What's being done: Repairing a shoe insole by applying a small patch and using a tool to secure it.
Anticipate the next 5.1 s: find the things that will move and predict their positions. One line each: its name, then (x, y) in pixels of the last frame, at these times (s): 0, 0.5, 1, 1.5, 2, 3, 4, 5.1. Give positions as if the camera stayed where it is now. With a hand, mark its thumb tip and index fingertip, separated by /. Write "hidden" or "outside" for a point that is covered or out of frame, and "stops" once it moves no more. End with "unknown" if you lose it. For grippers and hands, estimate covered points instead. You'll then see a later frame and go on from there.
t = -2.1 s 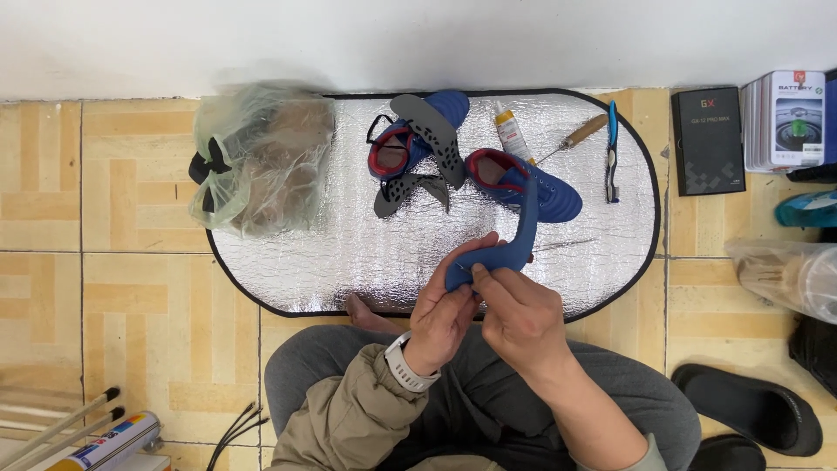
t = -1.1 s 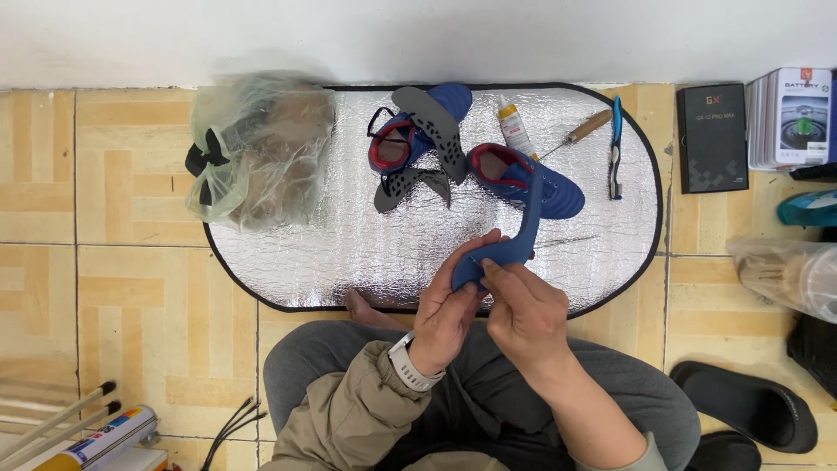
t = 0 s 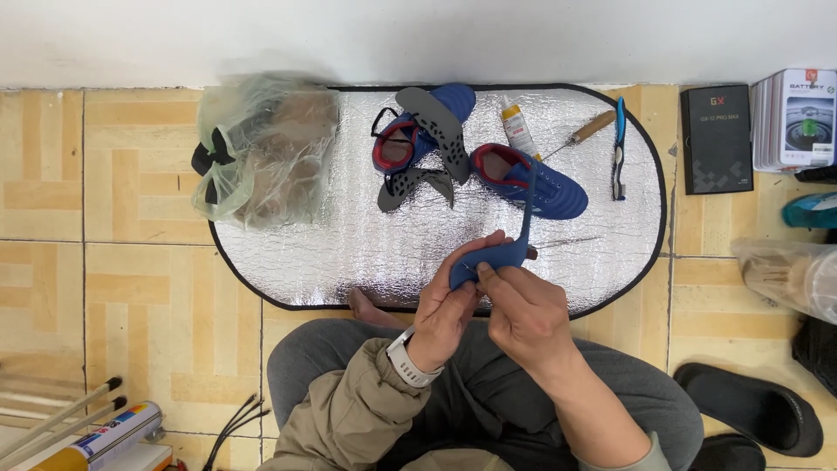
blue insole: (506, 251) (514, 251) (509, 252) (512, 252) (508, 253) (467, 292) stops
metal tool with pale wooden handle: (475, 270) (483, 266) (475, 271) (481, 270) (475, 273) (566, 260) stops
left hand: (473, 284)/(482, 239) (476, 282)/(485, 237) (473, 284)/(480, 240) (471, 289)/(478, 244) (478, 286)/(487, 241) (457, 269)/(460, 249) (458, 270)/(464, 252) (462, 271)/(466, 254)
right hand: (500, 274)/(471, 275) (500, 269)/(480, 271) (501, 272)/(477, 272) (498, 273)/(480, 272) (497, 274)/(473, 273) (540, 252)/(498, 259) (531, 253)/(496, 263) (531, 251)/(502, 263)

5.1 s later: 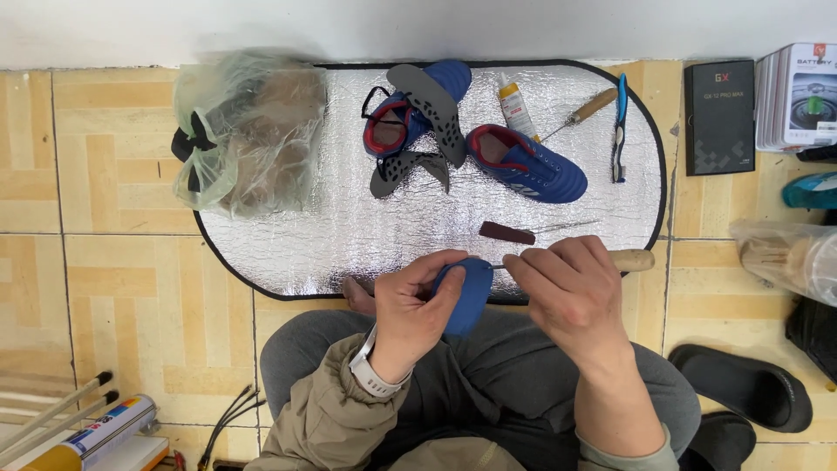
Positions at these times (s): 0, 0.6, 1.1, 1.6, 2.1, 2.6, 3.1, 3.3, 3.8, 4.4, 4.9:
blue insole: (469, 290) (471, 293) (470, 293) (471, 293) (474, 280) (483, 271) (451, 374) (457, 401) outside (476, 462) outside
metal tool with pale wooden handle: (575, 263) (578, 260) (581, 259) (584, 261) (570, 233) (520, 325) (526, 431) outside outside outside outside
left hand: (461, 271)/(464, 252) (458, 269)/(462, 251) (458, 267)/(461, 251) (459, 266)/(462, 250) (462, 253)/(466, 235) (439, 216)/(456, 231) (348, 354)/(433, 264) (345, 386)/(441, 298) outside/(502, 395) outside/(515, 382) outside/(516, 392)
right hand: (534, 251)/(504, 263) (515, 252)/(509, 269) (526, 248)/(508, 260) (531, 247)/(513, 262) (583, 225)/(563, 230) (508, 319)/(506, 320) (498, 426)/(501, 421) outside/(498, 469) outside outside outside

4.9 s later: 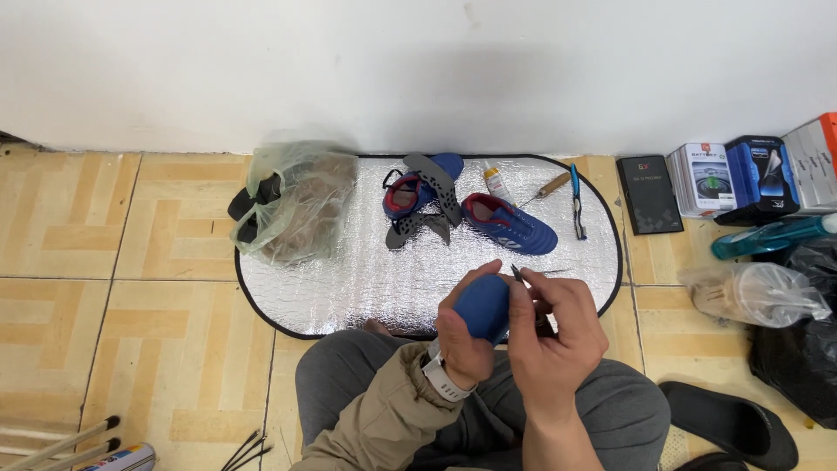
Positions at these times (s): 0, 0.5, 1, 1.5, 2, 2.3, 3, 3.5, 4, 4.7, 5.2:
blue insole: (484, 309) (468, 298) (469, 301) (465, 299) (459, 303) (462, 305) (464, 306) (473, 305) (478, 306) (486, 307) (490, 304)
metal tool with pale wooden handle: (534, 296) (511, 303) (512, 303) (498, 313) (493, 318) (499, 318) (501, 320) (511, 321) (516, 322) (523, 317) (525, 317)
left hand: (446, 312)/(501, 267) (431, 302)/(486, 260) (431, 303)/(487, 266) (439, 308)/(488, 266) (440, 316)/(484, 269) (441, 317)/(482, 271) (448, 316)/(482, 271) (452, 320)/(490, 276) (449, 315)/(495, 273) (455, 302)/(507, 267) (456, 301)/(508, 267)
right hand: (514, 287)/(523, 274) (490, 288)/(496, 278) (494, 286)/(501, 279) (483, 296)/(487, 289) (473, 306)/(479, 302) (482, 302)/(488, 299) (482, 306)/(488, 303) (493, 304)/(499, 300) (498, 307)/(504, 301) (510, 289)/(509, 294) (514, 290)/(511, 295)

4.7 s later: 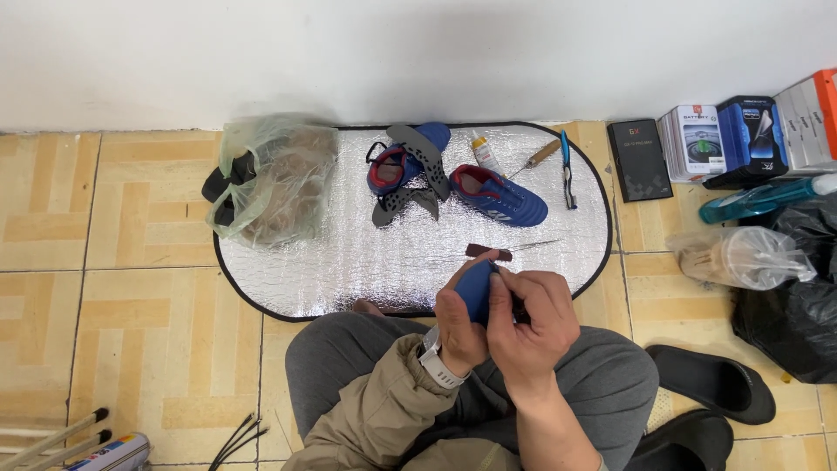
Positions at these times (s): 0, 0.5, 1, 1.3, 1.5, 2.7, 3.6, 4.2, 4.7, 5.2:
blue insole: (475, 290) (479, 287) (480, 290) (481, 308) (478, 308) (459, 304) stops
metal tool with pale wooden handle: (514, 300) (515, 299) (518, 302) (543, 284) (531, 307) (494, 272) (490, 268) (489, 272) (488, 272) (506, 268)
left hand: (442, 288)/(494, 248) (443, 286)/(496, 248) (457, 285)/(502, 253) (429, 270)/(494, 249) (424, 263)/(497, 247) (429, 265)/(489, 252) stops
right hand: (500, 271)/(499, 276) (504, 272)/(501, 277) (500, 272)/(499, 278) (532, 264)/(533, 264) (533, 278)/(530, 278) (505, 287)/(495, 268) (506, 287)/(494, 268) (505, 293)/(491, 272) (506, 295)/(493, 273) (521, 286)/(508, 267)

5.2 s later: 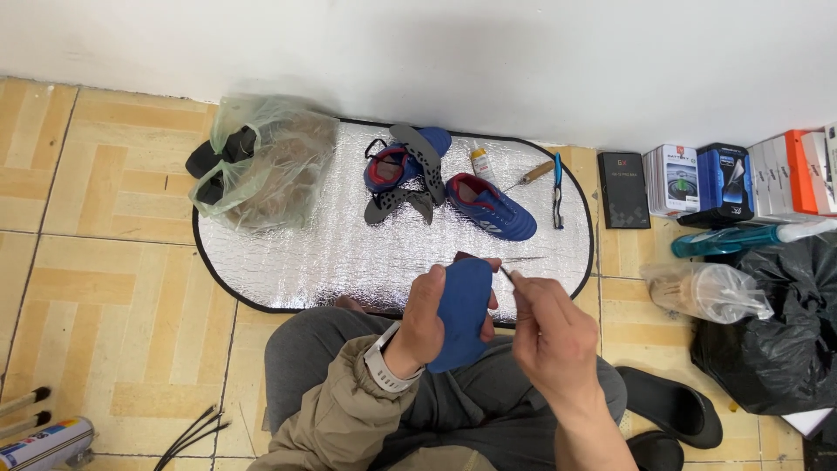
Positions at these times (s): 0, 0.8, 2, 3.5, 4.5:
metal tool with pale wooden handle: (510, 277) (507, 279) (507, 290) (499, 284) (483, 281)
left hand: (438, 268)/(495, 264) (439, 270)/(497, 263) (442, 253)/(509, 311) (460, 276)/(514, 276) (446, 286)/(493, 268)
right hand: (523, 297)/(514, 276) (521, 298)/(512, 280) (534, 297)/(508, 298) (525, 308)/(507, 286) (497, 307)/(487, 287)

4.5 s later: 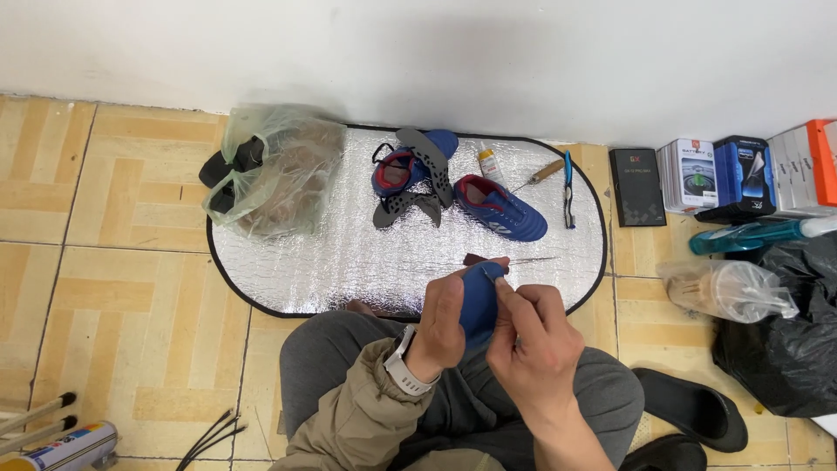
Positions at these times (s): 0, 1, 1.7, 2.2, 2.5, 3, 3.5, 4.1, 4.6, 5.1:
blue insole: (479, 304) (476, 298) (467, 289) (463, 286) (459, 289) stops
metal tool with pale wooden handle: (494, 280) (494, 285) (467, 293) (456, 297) (468, 289) (472, 286) (472, 283) (475, 283) (475, 280) (479, 276)
left hand: (458, 284)/(504, 267) (452, 294)/(502, 257) (442, 297)/(489, 254) (437, 290)/(481, 250) (436, 298)/(480, 252) (435, 297)/(479, 252) (442, 298)/(480, 252) (429, 304)/(469, 252) (429, 299)/(472, 250) (433, 295)/(474, 250)
right hand: (509, 306)/(499, 286) (500, 302)/(498, 287) (490, 303)/(488, 288) (461, 313)/(457, 301) (481, 306)/(480, 289) (478, 307)/(477, 289) (479, 308)/(477, 293) (479, 306)/(479, 290) (482, 303)/(481, 284) (485, 302)/(484, 285)

